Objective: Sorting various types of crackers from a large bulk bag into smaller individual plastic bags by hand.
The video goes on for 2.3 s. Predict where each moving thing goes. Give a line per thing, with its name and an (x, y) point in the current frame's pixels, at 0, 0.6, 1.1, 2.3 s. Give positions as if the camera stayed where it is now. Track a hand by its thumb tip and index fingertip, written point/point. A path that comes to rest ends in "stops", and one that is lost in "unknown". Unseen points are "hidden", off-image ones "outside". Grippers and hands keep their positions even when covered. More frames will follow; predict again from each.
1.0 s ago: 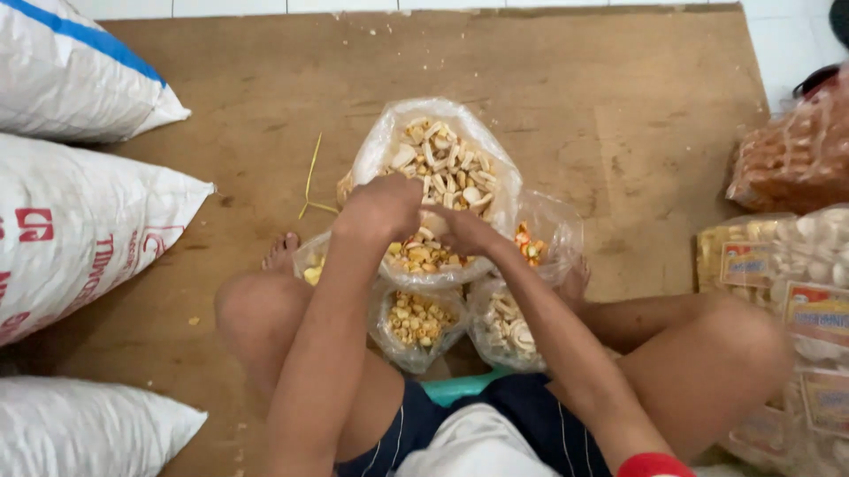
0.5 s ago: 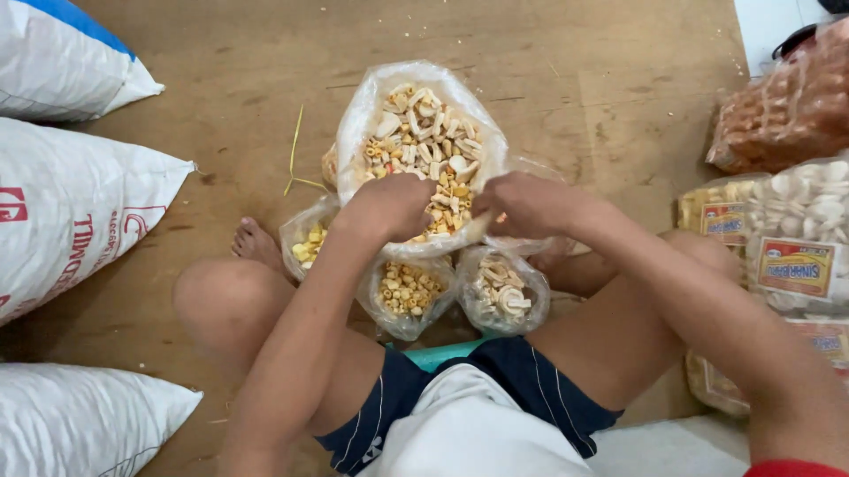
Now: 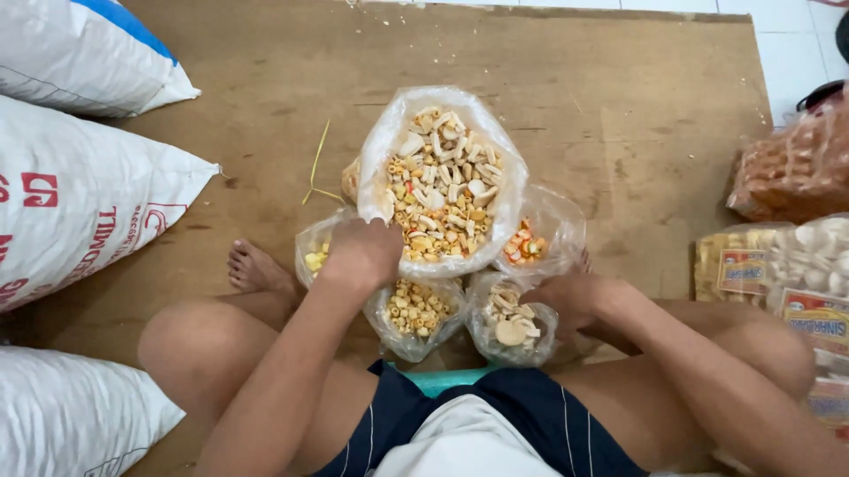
left hand: (390, 265)/(387, 250) (419, 244)/(425, 233) (448, 241)/(448, 239) (429, 232)/(424, 244)
right hand: (562, 340)/(519, 304) (473, 233)/(454, 224) (469, 236)/(465, 232) (472, 239)/(477, 244)

